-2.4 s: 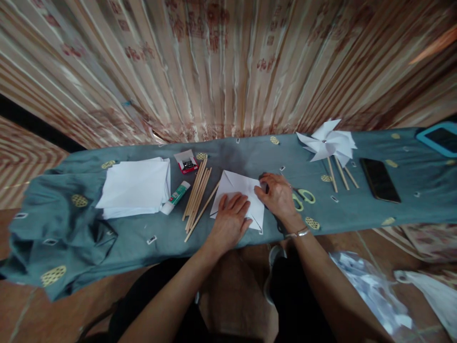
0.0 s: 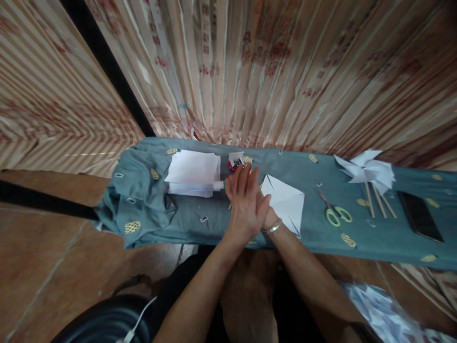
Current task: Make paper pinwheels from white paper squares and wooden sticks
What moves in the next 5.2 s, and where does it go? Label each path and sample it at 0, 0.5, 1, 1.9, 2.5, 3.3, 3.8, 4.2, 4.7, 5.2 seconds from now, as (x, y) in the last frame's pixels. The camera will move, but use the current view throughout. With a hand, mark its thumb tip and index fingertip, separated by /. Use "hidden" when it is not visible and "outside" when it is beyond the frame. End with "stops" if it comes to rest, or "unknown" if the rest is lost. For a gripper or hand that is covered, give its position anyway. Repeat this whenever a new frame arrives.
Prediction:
green and white glue stick: (224, 185) (267, 197) (282, 204) (296, 196) (296, 196) (294, 195) (291, 194) (290, 195) stops
white glue stick cap: hidden (261, 187) (252, 177) (252, 188) (252, 195) stops
left hand: (268, 195)/(258, 166) (271, 190)/(265, 182) (263, 180)/(257, 175) (269, 202)/(274, 194) (289, 225)/(288, 210) stops
right hand: (234, 188)/(231, 169) (272, 205)/(268, 197) (295, 209)/(290, 201) (297, 195)/(297, 193) (289, 197)/(290, 195) (287, 197)/(289, 196) (285, 197)/(287, 196) (284, 198)/(285, 197) (285, 202)/(285, 200) (286, 202)/(286, 199)

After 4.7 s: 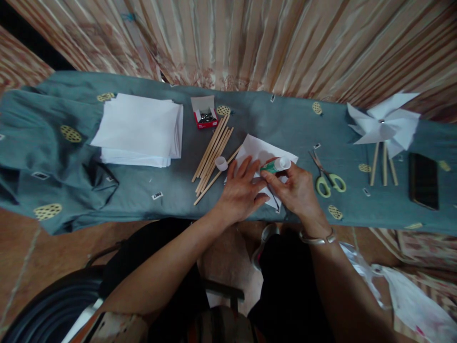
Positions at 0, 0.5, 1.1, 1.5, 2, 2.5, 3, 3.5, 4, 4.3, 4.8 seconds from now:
green and white glue stick: (273, 166) (276, 166) (280, 163) (278, 162) (276, 159) (274, 159) (282, 163) (304, 161) (296, 173) (290, 176) (284, 178)
white glue stick cap: (221, 164) (221, 164) (221, 164) (221, 164) (221, 164) (221, 164) (221, 164) (225, 162) (230, 160) (246, 174) (243, 166)
left hand: (266, 198)/(268, 182) (265, 198)/(269, 182) (266, 199)/(270, 182) (267, 199)/(268, 183) (266, 199)/(269, 183) (267, 199)/(267, 184) (267, 199)/(269, 183) (242, 170)/(244, 152) (232, 163)/(230, 153) (249, 180)/(245, 167) (246, 169)/(243, 160)
right hand: (263, 173)/(265, 169) (265, 173)/(267, 168) (268, 170)/(272, 168) (267, 168)/(271, 165) (265, 166)/(269, 164) (262, 165)/(266, 164) (268, 168)/(270, 167) (311, 158)/(302, 157) (302, 171)/(296, 171) (293, 183)/(293, 174) (295, 176)/(281, 176)

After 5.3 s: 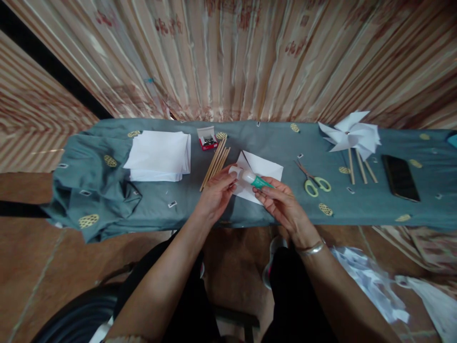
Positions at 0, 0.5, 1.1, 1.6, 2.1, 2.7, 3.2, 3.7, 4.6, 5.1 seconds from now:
green and white glue stick: (257, 181) (256, 182) (246, 188) (227, 187) (194, 185) stops
white glue stick cap: (235, 171) (239, 174) (238, 181) (217, 172) (190, 170) (196, 171) stops
left hand: (239, 174)/(237, 167) (242, 179)/(238, 169) (246, 188)/(241, 175) (227, 178)/(223, 175) (200, 176)/(194, 178) (251, 208)/(256, 198) (257, 201)/(258, 201) (254, 196)/(256, 197) (254, 195)/(258, 192) (253, 194)/(257, 192)
right hand: (261, 190)/(260, 180) (257, 190)/(260, 181) (247, 196)/(249, 188) (237, 188)/(238, 179) (284, 175)/(283, 170) (276, 196)/(265, 189) (279, 195)/(268, 191) (268, 189)/(267, 189) (263, 186)/(261, 188) (263, 185)/(259, 186)

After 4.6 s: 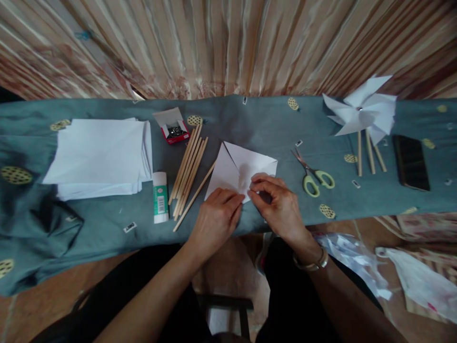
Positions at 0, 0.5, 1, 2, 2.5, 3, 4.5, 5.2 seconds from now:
white paper square with diagonal cuts: (241, 177) (241, 177) (240, 176) (243, 179) (257, 190) (254, 196) (249, 192) (249, 191)
left hand: (241, 205)/(245, 199) (240, 203)/(245, 199) (240, 203)/(244, 198) (238, 206)/(243, 199) (236, 199)/(245, 189) (260, 231)/(258, 217) (251, 224)/(256, 214) (252, 220)/(256, 211)
right hand: (252, 191)/(249, 194) (252, 190)/(247, 192) (251, 195)/(236, 182) (264, 164)/(264, 146) (286, 189)/(287, 175) (293, 205)/(290, 205) (264, 205)/(263, 210) (259, 203)/(261, 208)

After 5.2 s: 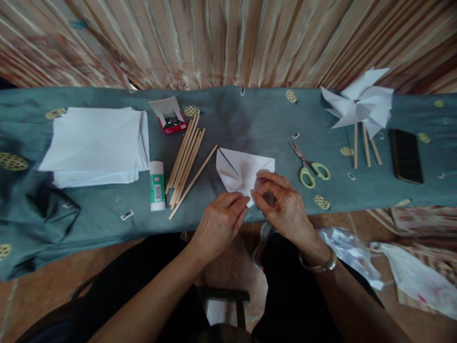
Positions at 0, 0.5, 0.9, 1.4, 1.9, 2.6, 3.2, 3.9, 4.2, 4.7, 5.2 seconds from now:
white paper square with diagonal cuts: (244, 180) (244, 181) (244, 181) (244, 181) (243, 181) (243, 181) (247, 183) (251, 183) (253, 182) (251, 180) (254, 183)
left hand: (247, 209)/(251, 200) (247, 213)/(255, 206) (247, 209)/(253, 204) (247, 208)/(253, 203) (247, 209)/(252, 205) (243, 213)/(246, 210) (240, 215)/(247, 205) (232, 200)/(245, 184) (254, 216)/(259, 203) (253, 206)/(253, 206) (248, 212)/(251, 212)
right hand: (255, 193)/(256, 198) (256, 194)/(256, 198) (255, 193)/(255, 198) (256, 193)/(252, 195) (255, 196)/(239, 185) (247, 199)/(234, 188) (268, 166)/(265, 150) (284, 186)/(282, 176) (279, 193)/(279, 188) (286, 191)/(271, 186) (269, 201)/(267, 199)

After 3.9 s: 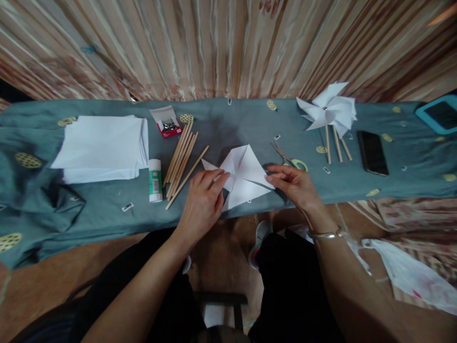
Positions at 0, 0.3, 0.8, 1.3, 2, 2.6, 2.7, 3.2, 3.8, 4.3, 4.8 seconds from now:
left hand: (221, 191)/(232, 176) (241, 205)/(245, 194) (240, 197)/(241, 197) (236, 202)/(239, 202) (240, 204)/(244, 200) (239, 203)/(244, 199) (239, 203)/(243, 199) (239, 203)/(242, 198) (238, 205)/(242, 199) stops
right hand: (266, 178)/(266, 171) (263, 185)/(264, 182) (268, 183)/(256, 179) (252, 190)/(251, 189) (247, 187)/(245, 189) (245, 185)/(244, 188) (245, 185)/(243, 187) (245, 186)/(243, 187) (248, 188)/(236, 182) stops

